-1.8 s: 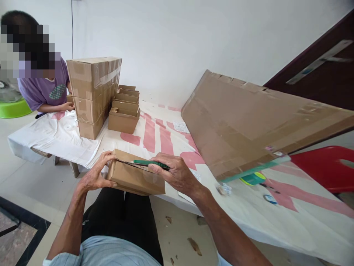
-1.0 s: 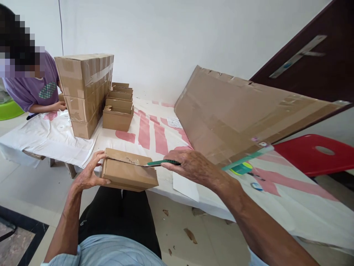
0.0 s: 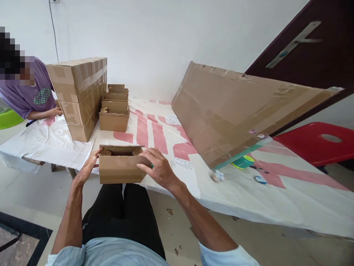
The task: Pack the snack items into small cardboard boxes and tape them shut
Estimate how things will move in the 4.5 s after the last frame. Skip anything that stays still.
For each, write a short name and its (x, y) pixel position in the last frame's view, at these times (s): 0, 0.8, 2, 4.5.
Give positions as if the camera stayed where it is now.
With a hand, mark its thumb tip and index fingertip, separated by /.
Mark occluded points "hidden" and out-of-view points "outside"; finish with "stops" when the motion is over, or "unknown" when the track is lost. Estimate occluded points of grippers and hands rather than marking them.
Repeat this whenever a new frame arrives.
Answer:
small cardboard box: (122, 166) (126, 169) (127, 169) (130, 161)
red snack packet: hidden (131, 168) (127, 169) (116, 124)
left hand: (96, 156)/(102, 148) (111, 178)/(106, 149) (112, 178)/(106, 150) (105, 124)/(106, 124)
right hand: (139, 162)/(136, 160) (140, 164)/(140, 166) (136, 171)/(137, 174) unknown

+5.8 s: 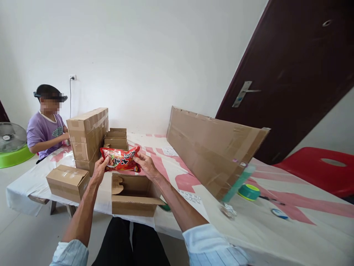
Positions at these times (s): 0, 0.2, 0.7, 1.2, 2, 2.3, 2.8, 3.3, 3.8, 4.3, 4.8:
red snack packet: (120, 159) (121, 159) (121, 159) (121, 163) (135, 149) (136, 160) (120, 160) (118, 161) (117, 154) (116, 164) (116, 164)
left hand: (110, 157)/(112, 159) (110, 158)/(112, 159) (108, 158)/(111, 161) (109, 159)/(111, 165) (114, 153)/(114, 151) (117, 171)/(115, 172) (123, 173)/(122, 174) (124, 165)/(123, 171) (124, 160)/(122, 162) (108, 175)/(111, 169) (125, 206)/(117, 175)
right hand: (132, 157)/(133, 158) (133, 158)/(135, 159) (135, 157)/(136, 159) (132, 157)/(134, 161) (145, 152)/(144, 150) (143, 160)/(144, 159) (126, 162)/(127, 160) (138, 164)/(139, 162) (160, 190)/(157, 191) (160, 203)/(157, 197) (162, 208)/(159, 204)

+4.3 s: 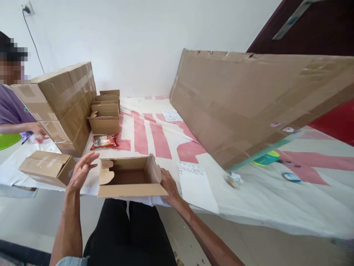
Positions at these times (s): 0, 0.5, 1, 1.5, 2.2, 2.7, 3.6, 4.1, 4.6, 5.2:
small cardboard box: (131, 177) (128, 178) (132, 178) (132, 182) (131, 187) (132, 188) (133, 180) (133, 176) (128, 158) (105, 141)
red snack packet: (105, 141) (105, 141) (105, 141) (107, 138) (110, 134) (111, 131) (111, 127) stops
left hand: (87, 164)/(94, 152) (112, 197)/(103, 159) (100, 165)/(100, 154) unknown
right hand: (154, 178)/(151, 171) (156, 182)/(153, 179) (155, 181)/(152, 178) (156, 178)/(151, 172) (156, 178)/(152, 170) (157, 178)/(152, 169) (156, 178)/(152, 172) (156, 178)/(151, 174) (154, 175)/(152, 169) unknown

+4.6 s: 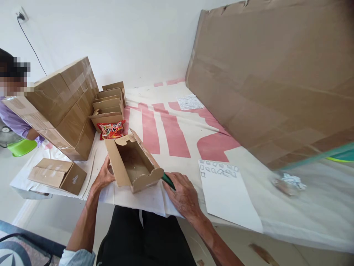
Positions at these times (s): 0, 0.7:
small cardboard box: (133, 164) (108, 144)
left hand: (124, 177)/(118, 156) (120, 162)/(112, 160)

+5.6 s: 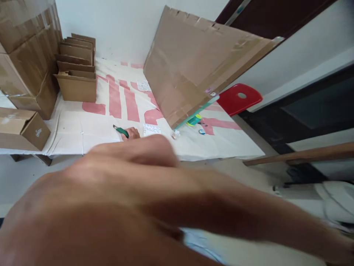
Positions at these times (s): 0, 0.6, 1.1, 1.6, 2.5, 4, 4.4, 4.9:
green utility knife: (122, 132) (121, 134) (121, 133) (121, 133) (121, 131) hidden (114, 150) (114, 150)
small taped cardboard box: (21, 129) (21, 129) (11, 133) (58, 136) (77, 129) (99, 139) (95, 140) (100, 140)
right hand: (124, 134)/(124, 134) (122, 136)/(122, 135) (122, 137)/(122, 135) (122, 135)/(122, 135) (122, 133)/(121, 131) (126, 137)/(123, 129) (118, 123)/(114, 118) (100, 127)/(95, 129)

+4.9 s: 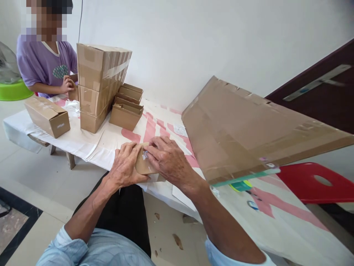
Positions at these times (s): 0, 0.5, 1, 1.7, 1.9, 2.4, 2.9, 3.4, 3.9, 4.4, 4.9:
green utility knife: (162, 176) (162, 176) (162, 176) (154, 151) (138, 151) (121, 153) (105, 149) (105, 148) (114, 146) (144, 151) (178, 150)
small taped cardboard box: (148, 163) (147, 162) (128, 161) (123, 165) (123, 165) (123, 165) (121, 165) (121, 165) (122, 165) stops
left hand: (147, 178)/(146, 147) (145, 178)/(145, 147) (112, 171)/(108, 145) (107, 174)/(101, 154) (107, 174)/(100, 156) (107, 174)/(104, 155) (107, 175)/(105, 153) (107, 174)/(105, 153) (107, 173)/(105, 152) (107, 173)/(105, 153) (106, 174)/(109, 146)
right hand: (148, 151)/(141, 151) (149, 153)/(143, 157) (157, 163)/(157, 161) (159, 156)/(157, 158) (146, 153)/(144, 155) (136, 153)/(135, 157) (126, 150)/(126, 155) (122, 148)/(125, 153) (125, 148)/(131, 152) (148, 151)/(152, 154) (173, 151)/(173, 155)

